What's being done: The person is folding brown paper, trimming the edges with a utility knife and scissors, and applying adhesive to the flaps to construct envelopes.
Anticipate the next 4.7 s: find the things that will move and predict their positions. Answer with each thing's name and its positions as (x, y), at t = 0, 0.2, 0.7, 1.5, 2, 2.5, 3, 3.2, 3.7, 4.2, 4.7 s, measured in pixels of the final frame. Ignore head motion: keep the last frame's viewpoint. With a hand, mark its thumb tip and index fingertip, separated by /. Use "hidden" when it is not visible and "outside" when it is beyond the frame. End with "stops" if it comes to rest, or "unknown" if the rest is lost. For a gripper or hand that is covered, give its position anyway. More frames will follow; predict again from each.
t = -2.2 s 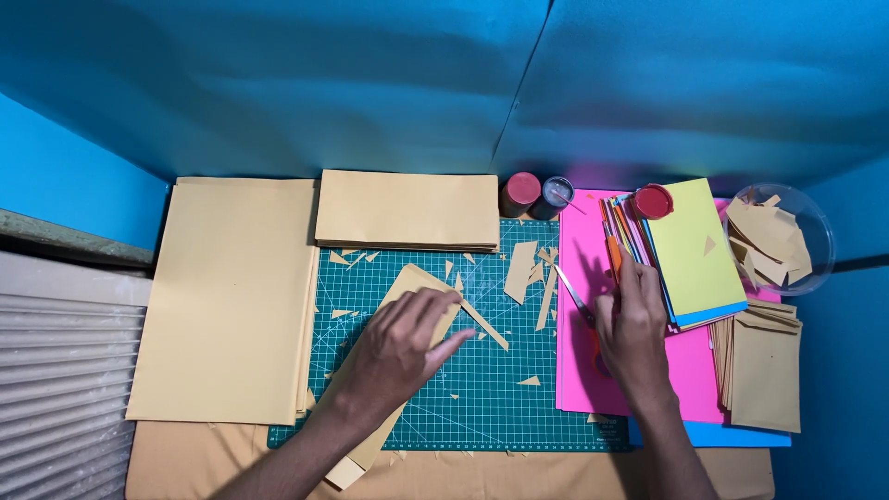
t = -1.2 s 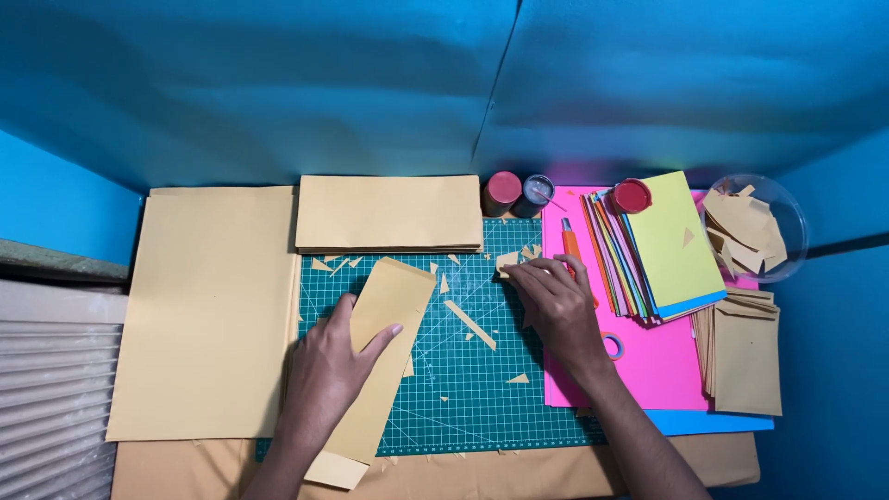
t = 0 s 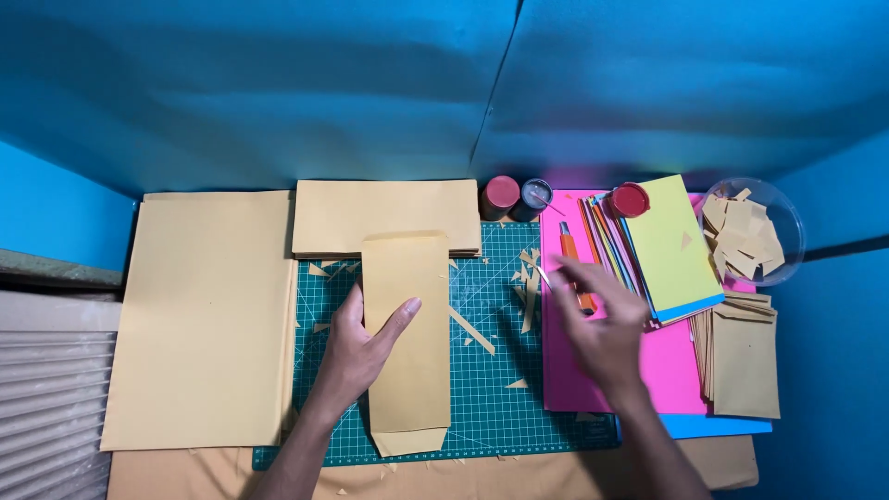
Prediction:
brown paper envelope: (408, 343) (425, 352) (424, 357) (413, 369) (406, 371) (409, 371) (407, 372) (406, 373) (392, 384) (386, 386) (379, 390)
left hand: (425, 296)/(404, 300) (445, 310)/(423, 311) (442, 314)/(425, 310) (418, 342)/(371, 288) (406, 349)/(383, 301) (409, 353)/(403, 296) (408, 353)/(402, 297) (416, 339)/(403, 285) (445, 352)/(438, 295) (441, 369)/(442, 312) (433, 378)/(443, 320)
right hand: (550, 278)/(548, 261) (447, 295)/(456, 272) (514, 288)/(516, 277) (497, 306)/(495, 298) (473, 326)/(474, 296) (437, 328)/(427, 283) (429, 411)/(427, 336) (430, 424)/(424, 348) (558, 241)/(571, 216) (552, 204)/(553, 190) (567, 200)/(565, 191)

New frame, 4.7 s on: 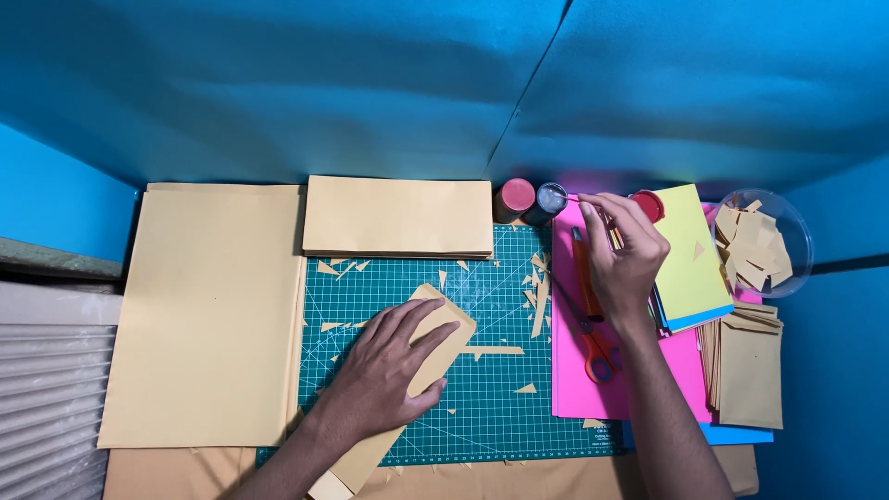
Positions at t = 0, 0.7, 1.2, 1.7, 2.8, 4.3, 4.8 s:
pink glue swab: (574, 199) (578, 198) (502, 285) (456, 284) (451, 284) stops
left hand: (443, 382)/(455, 323) (435, 345)/(433, 293) (429, 337)/(428, 292) (427, 327)/(418, 288) (427, 323)/(416, 285) (429, 313)/(421, 282) (429, 313)/(422, 282)
right hand: (586, 206)/(585, 197) (604, 208)/(601, 194) (510, 296)/(514, 282) (471, 288)/(466, 274) (465, 283)/(460, 278) (452, 286)/(449, 278) (456, 287)/(451, 280)

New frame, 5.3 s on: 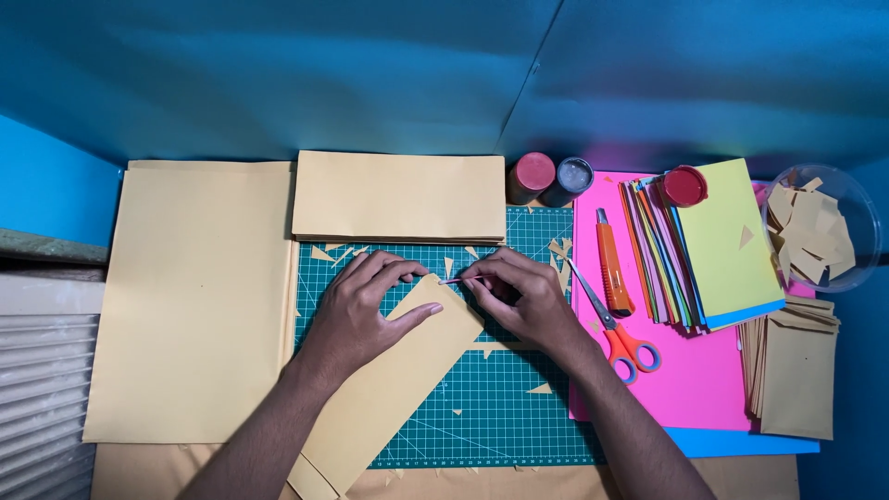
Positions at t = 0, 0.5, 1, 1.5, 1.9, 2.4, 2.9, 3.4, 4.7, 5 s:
pink glue swab: (460, 279) (461, 283) (464, 286) (470, 292) (471, 293) (475, 295) (476, 296) (478, 294) (493, 304) (494, 310)
right hand: (468, 281)/(462, 271) (471, 282)/(464, 274) (473, 284)/(467, 278) (476, 288)/(472, 283) (479, 289)/(475, 284) (481, 292)/(477, 288) (482, 293)/(478, 289) (484, 292)/(479, 286) (492, 307)/(489, 302) (497, 312)/(494, 310)

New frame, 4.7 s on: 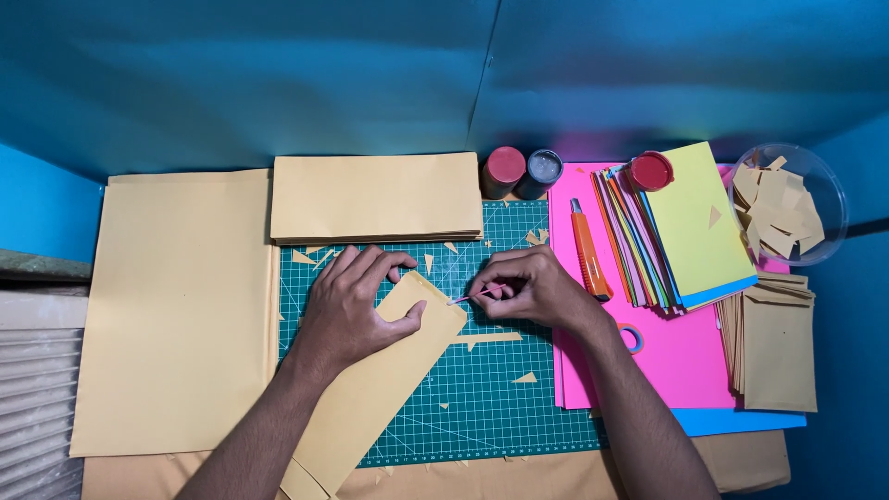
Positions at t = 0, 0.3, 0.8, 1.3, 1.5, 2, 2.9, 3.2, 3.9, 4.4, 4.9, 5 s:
pink glue swab: (472, 296) (473, 301) (475, 303) (480, 307) (475, 299) (478, 304) (468, 293) (455, 289) (433, 275) (423, 272) (563, 172) (559, 174)
left hand: (417, 305)/(410, 267) (417, 304)/(412, 266) (418, 305)/(411, 266) (417, 303)/(410, 266) (416, 303)/(410, 266) (418, 304)/(410, 265) (417, 304)/(409, 265) (417, 306)/(409, 265) (417, 304)/(407, 259) (417, 304)/(405, 258) (438, 346)/(373, 293) (438, 351)/(376, 301)
right hand: (471, 298)/(467, 294) (476, 303)/(473, 301) (478, 303)/(477, 300) (482, 308)/(484, 308) (479, 300)/(479, 300) (479, 303)/(482, 304) (471, 293)/(465, 291) (462, 286)/(455, 282) (441, 278)/(437, 270) (433, 274)/(430, 267) (580, 178)/(575, 169) (566, 183)/(566, 171)

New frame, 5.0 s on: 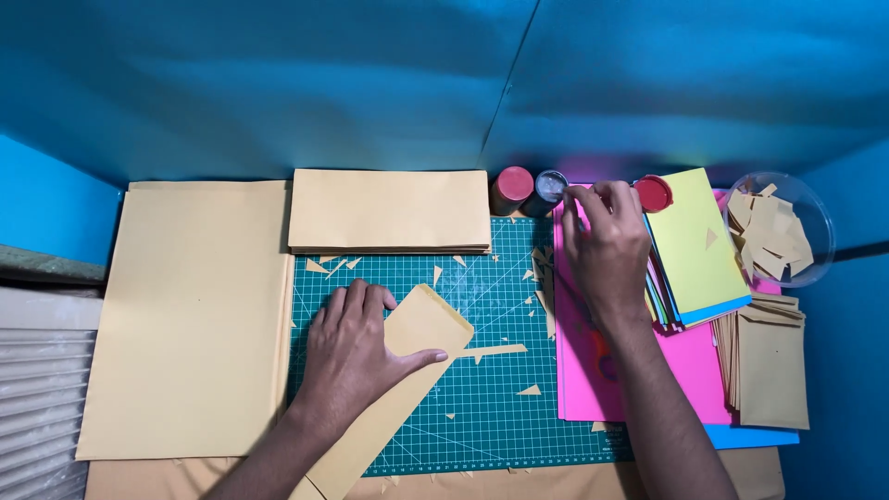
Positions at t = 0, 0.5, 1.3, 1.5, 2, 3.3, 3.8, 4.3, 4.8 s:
brown paper envelope: (381, 394) (360, 405) (354, 407) (351, 406) (374, 394) (436, 403) (437, 409) (439, 415) (439, 417)
left hand: (445, 361)/(385, 310) (398, 346)/(400, 332) (390, 347)/(392, 330) (388, 347)/(390, 329) (395, 333)/(394, 316) (411, 296)/(418, 305) (420, 317)/(422, 312) (422, 320)/(427, 321) (423, 326)/(427, 327)
right hand: (572, 202)/(572, 191) (501, 282)/(493, 267) (457, 324)/(440, 302) (476, 310)/(471, 293) (487, 298)/(485, 292) (453, 314)/(447, 300) (448, 326)/(444, 292) (445, 319)/(439, 319) (446, 327)/(442, 327)

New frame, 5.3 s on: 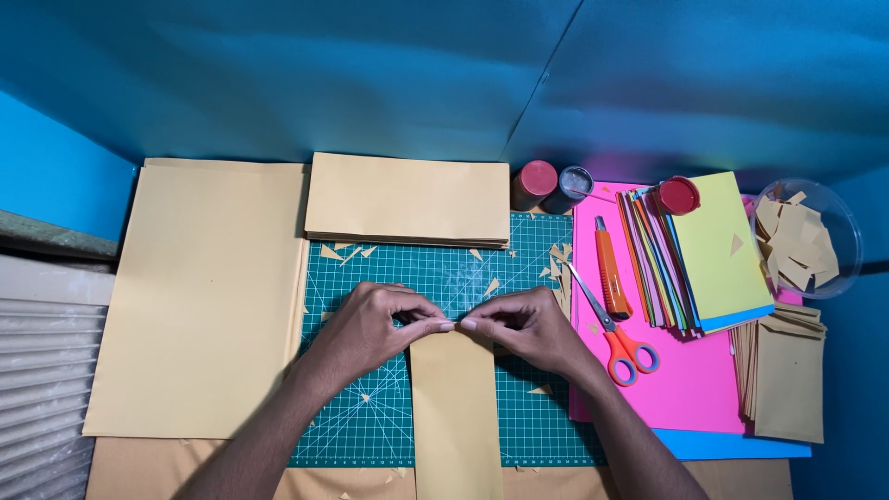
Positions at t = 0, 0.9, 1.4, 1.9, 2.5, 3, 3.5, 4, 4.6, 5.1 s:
brown paper envelope: (454, 414) (460, 412) (447, 410) (463, 407) (460, 402) (464, 398) (469, 401) (451, 400) (431, 399) (429, 399)
left hand: (444, 324)/(441, 321) (437, 324)/(444, 312) (454, 316)/(458, 311) (436, 304)/(437, 301) (428, 296)/(433, 290) (429, 290)/(434, 285) (431, 295)/(435, 291) (448, 311)/(446, 264) (455, 316)/(460, 292) (472, 313)/(475, 288)
right hand: (466, 320)/(459, 321) (473, 316)/(470, 318) (470, 314)/(462, 313) (488, 303)/(483, 305) (494, 299)/(490, 295) (511, 275)/(494, 273) (493, 289)/(486, 293) (492, 296)/(483, 286) (594, 216)/(615, 193) (624, 189)/(623, 175)

